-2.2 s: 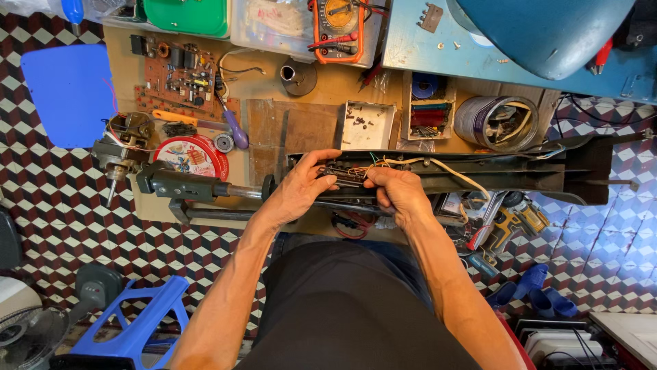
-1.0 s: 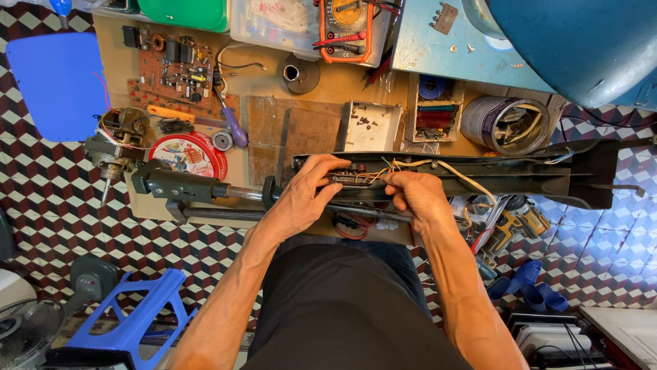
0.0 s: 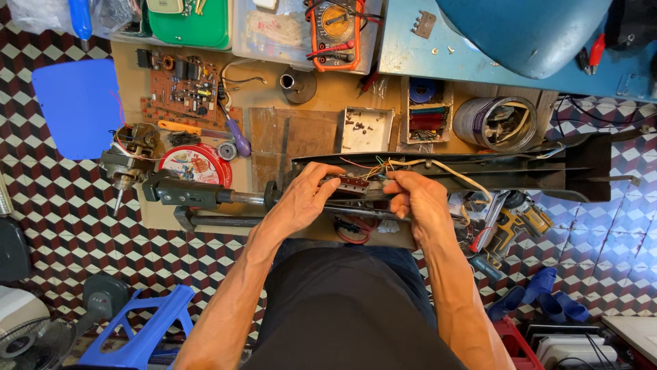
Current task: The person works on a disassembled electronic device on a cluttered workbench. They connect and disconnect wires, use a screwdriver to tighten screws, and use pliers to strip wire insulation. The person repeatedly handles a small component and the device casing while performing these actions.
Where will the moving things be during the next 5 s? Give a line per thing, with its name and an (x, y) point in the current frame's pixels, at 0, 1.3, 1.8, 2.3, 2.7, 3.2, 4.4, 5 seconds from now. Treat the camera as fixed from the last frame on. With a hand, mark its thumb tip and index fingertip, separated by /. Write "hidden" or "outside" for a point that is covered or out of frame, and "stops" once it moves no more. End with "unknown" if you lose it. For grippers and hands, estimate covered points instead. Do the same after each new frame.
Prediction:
push-button switch block with wires: (347, 184) (355, 171) (348, 173) stops
left hand: (334, 180)/(340, 172) (359, 180)/(347, 159) (344, 159)/(353, 170) (343, 159)/(353, 164) (348, 160)/(355, 166) (340, 160)/(354, 164) stops
right hand: (403, 178)/(392, 175) (375, 197)/(373, 164) (380, 180)/(380, 165) (372, 191)/(375, 184) (367, 189)/(369, 182) (366, 187)/(368, 181) (369, 182)/(370, 173) (371, 181)/(371, 177)

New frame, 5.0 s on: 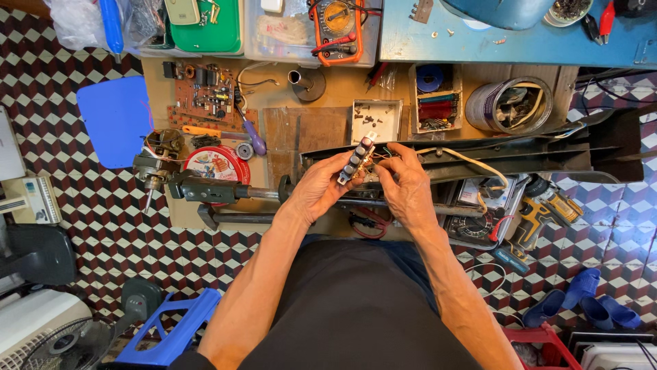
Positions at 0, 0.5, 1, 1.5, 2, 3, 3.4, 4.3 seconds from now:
left hand: (346, 154)/(361, 154) (349, 154)/(365, 151) (349, 154)/(365, 152) (345, 156)/(362, 153) (346, 155)/(363, 154) (345, 155)/(361, 153) (343, 153)/(362, 152) (328, 151)/(344, 156)
right hand: (379, 168)/(380, 166) (375, 169)/(379, 158) (374, 169)/(377, 160) (371, 166)/(383, 166) (373, 171)/(375, 165) (383, 162)/(383, 155) (420, 174)/(418, 167) (427, 174)/(422, 169)

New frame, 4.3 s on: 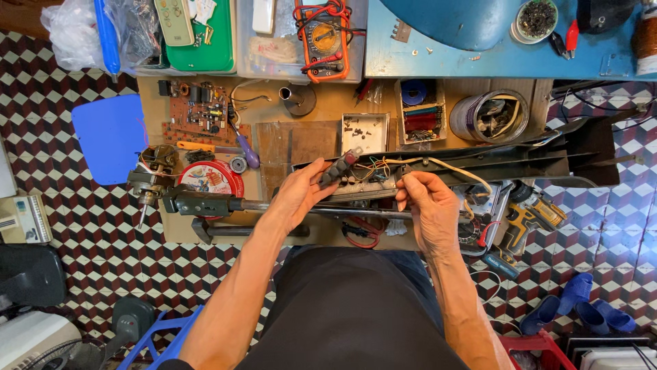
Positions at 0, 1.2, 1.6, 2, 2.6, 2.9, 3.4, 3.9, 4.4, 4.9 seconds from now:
push-button switch block with wires: (340, 169) (346, 169) (352, 188) (351, 185) stops
left hand: (319, 162)/(334, 167) (334, 175)/(337, 168) (345, 200)/(348, 176) (333, 189)/(343, 176) (340, 170)/(342, 177) (344, 175)/(340, 168) (344, 178)/(339, 166) stops
right hand: (412, 181)/(408, 176) (436, 176)/(423, 171) (406, 172)/(387, 178) (372, 190)/(370, 184) (369, 192)/(372, 185) (375, 189)/(375, 176) (382, 175)/(380, 169) (383, 175)/(381, 169) (393, 181)/(391, 176) (403, 186)/(397, 180)

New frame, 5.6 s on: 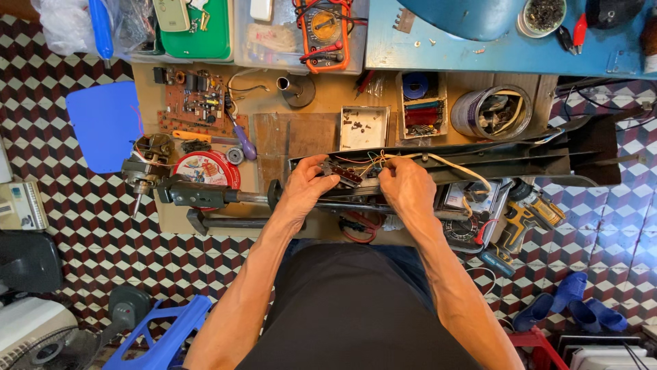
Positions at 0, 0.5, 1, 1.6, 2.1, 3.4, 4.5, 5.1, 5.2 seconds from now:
left hand: (336, 178)/(325, 156) (333, 178)/(323, 156) (332, 180)/(322, 159) (331, 184)/(323, 160) (331, 184)/(325, 163) (330, 177)/(325, 164) (330, 181)/(322, 167) (326, 182)/(314, 162) (323, 181)/(311, 159)

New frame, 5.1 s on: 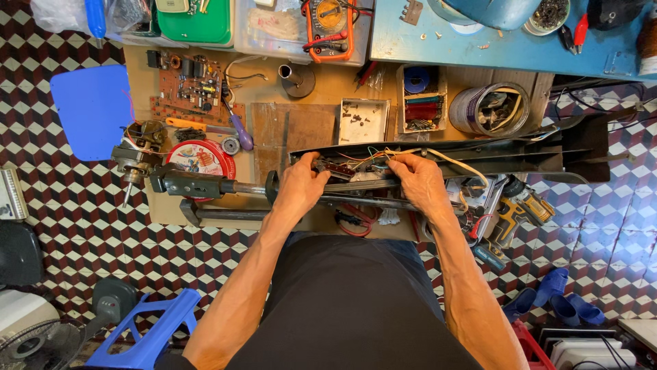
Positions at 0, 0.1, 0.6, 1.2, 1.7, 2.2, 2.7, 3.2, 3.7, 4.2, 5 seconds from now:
push-button switch block with wires: (335, 169) (334, 169) (368, 162) (363, 165) (347, 153) (349, 154) (323, 167) stops
left hand: (327, 173)/(315, 153) (325, 172)/(312, 149) (371, 152)/(368, 152) (362, 144)/(364, 144) (332, 193)/(321, 125) (330, 175)/(334, 117) (303, 187)/(301, 131) stops
right hand: (392, 161)/(390, 159) (392, 166)/(391, 164) (409, 179)/(407, 171) (428, 187)/(416, 187) (405, 161)/(390, 161) (400, 161)/(401, 157) (389, 167)/(385, 160) (389, 163)/(370, 152) (394, 163)/(374, 150) stops

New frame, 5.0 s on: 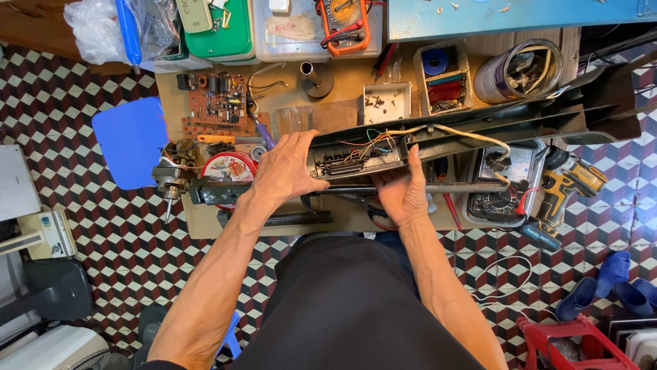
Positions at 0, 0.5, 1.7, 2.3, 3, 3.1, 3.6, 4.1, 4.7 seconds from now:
right hand: (416, 151)/(393, 143) (414, 151)/(396, 144) (417, 150)/(391, 143) (416, 151)/(392, 144) (415, 149)/(396, 141) (418, 150)/(397, 142) (460, 137)/(427, 127) (447, 125)/(421, 123) (439, 135)/(420, 133)

